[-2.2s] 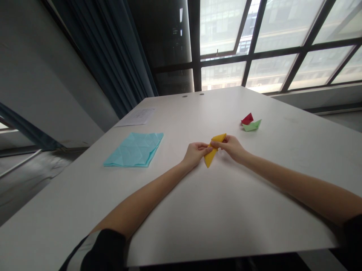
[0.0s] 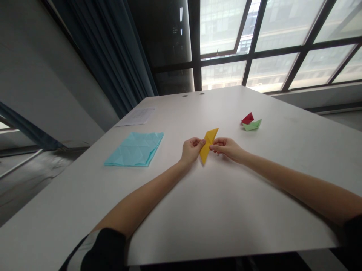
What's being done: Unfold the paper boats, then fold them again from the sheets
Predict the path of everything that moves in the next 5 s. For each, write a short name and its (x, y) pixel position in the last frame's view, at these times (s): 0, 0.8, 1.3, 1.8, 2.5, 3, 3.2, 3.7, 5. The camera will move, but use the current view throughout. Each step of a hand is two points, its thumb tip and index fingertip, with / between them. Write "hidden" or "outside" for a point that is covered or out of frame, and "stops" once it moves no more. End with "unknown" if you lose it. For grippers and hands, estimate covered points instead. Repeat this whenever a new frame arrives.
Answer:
yellow paper boat: (208, 145) (212, 150) (212, 150) (213, 151) (213, 152) (214, 152) (223, 140) hidden hidden
left hand: (207, 140)/(205, 144) (204, 148)/(207, 149) (206, 148)/(207, 148) (209, 154)/(210, 148) (213, 155)/(211, 148) (214, 156)/(212, 147) (214, 156)/(207, 138) (211, 155)/(205, 144) (211, 153)/(204, 143)
right hand: (210, 148)/(212, 147) (216, 149)/(215, 149) (215, 153)/(212, 147) (215, 152)/(213, 148) (215, 154)/(212, 152) (215, 148)/(214, 149) (227, 137)/(225, 139) unknown

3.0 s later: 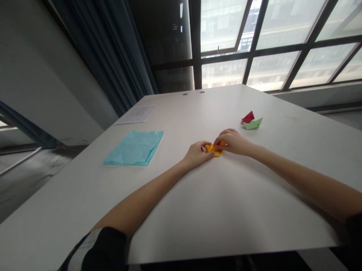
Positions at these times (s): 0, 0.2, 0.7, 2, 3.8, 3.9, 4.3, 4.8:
yellow paper boat: (215, 151) (224, 139) hidden hidden (262, 130) stops
light blue paper sheet: (135, 148) (135, 148) (135, 148) (135, 148) hidden (133, 149) (132, 146) (159, 144)
left hand: (215, 154)/(213, 145) (215, 154)/(208, 136) (212, 153)/(206, 142) (211, 151)/(205, 141) unknown
right hand: (216, 147)/(215, 147) (228, 136)/(226, 137) unknown

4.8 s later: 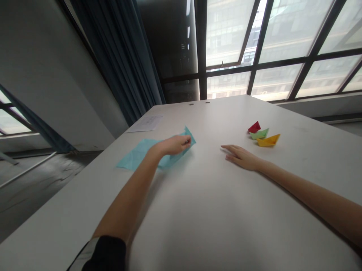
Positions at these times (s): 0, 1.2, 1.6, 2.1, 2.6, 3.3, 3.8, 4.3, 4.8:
light blue paper sheet: (174, 154) (215, 153) (217, 153) (218, 152) (222, 160) stops
left hand: (190, 146)/(189, 147) (199, 149)/(198, 146) (199, 151)/(194, 148) (195, 149)/(196, 145) (196, 151)/(199, 150) (220, 162)/(217, 151) (218, 166)/(205, 150) unknown
right hand: (228, 157)/(221, 147) (232, 154)/(231, 151) (236, 152)/(233, 150) (236, 152)/(236, 143) unknown

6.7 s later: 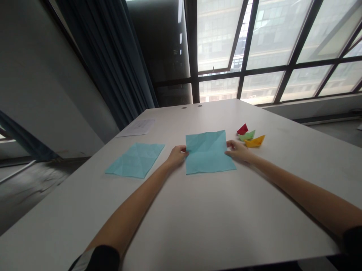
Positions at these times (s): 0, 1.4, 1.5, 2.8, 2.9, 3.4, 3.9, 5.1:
light blue paper sheet: (208, 153) (208, 161) (208, 161) (202, 157) (204, 157) (201, 158) (205, 157) (207, 162)
left hand: (188, 154)/(192, 152) (206, 170)/(200, 154) (205, 172)/(197, 154) (187, 144)/(187, 145) (185, 142)/(185, 143) (179, 148)/(179, 148) (179, 158)/(181, 156) (180, 153)/(184, 155)
right hand: (225, 151)/(225, 146) (215, 165)/(210, 152) (216, 165)/(211, 152) (224, 160)/(217, 146) (223, 156)/(217, 144) (222, 162)/(220, 143) (226, 155)/(225, 147) (229, 150)/(224, 153)

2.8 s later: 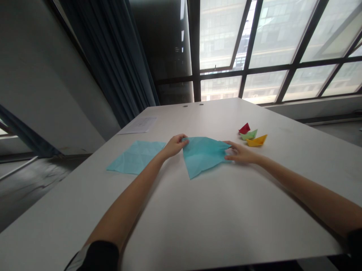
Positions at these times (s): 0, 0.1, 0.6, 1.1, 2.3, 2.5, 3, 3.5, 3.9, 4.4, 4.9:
light blue paper sheet: (204, 154) (206, 155) (203, 156) (207, 154) (209, 160) (210, 161) (211, 161) (210, 161) (210, 161) (207, 159) (211, 156)
left hand: (189, 141)/(189, 142) (187, 139)/(187, 141) (181, 145)/(181, 146) (180, 155)/(182, 153) (182, 150)/(185, 152) (196, 151)/(198, 150) (210, 163)/(207, 153) (205, 167)/(193, 150) unknown
right hand: (226, 158)/(219, 144) (225, 154)/(220, 142) (224, 160)/(222, 141) (229, 153)/(227, 146) (231, 149)/(226, 151) (226, 151)/(221, 153) (214, 163)/(210, 153) (221, 170)/(216, 149) (222, 168)/(215, 156) (221, 160)/(217, 162) (223, 145)/(222, 148)

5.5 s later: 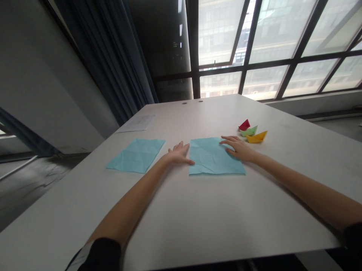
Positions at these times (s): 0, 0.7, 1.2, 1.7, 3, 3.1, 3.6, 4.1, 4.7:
light blue paper sheet: (214, 156) (210, 156) (209, 151) (209, 159) (209, 158) (209, 158) (208, 160) (213, 150) (213, 145)
left hand: (195, 164)/(189, 144) (189, 157)/(189, 146) (183, 152)/(186, 148) (178, 151)/(185, 153) (199, 167)/(193, 148) unknown
right hand: (226, 149)/(220, 144) (225, 151)/(222, 144) (229, 147)/(227, 144) (235, 146)/(228, 149) (225, 164)/(216, 149) (224, 164)/(216, 150) (223, 156)/(219, 153) (227, 137)/(233, 145) (229, 135)/(226, 140)

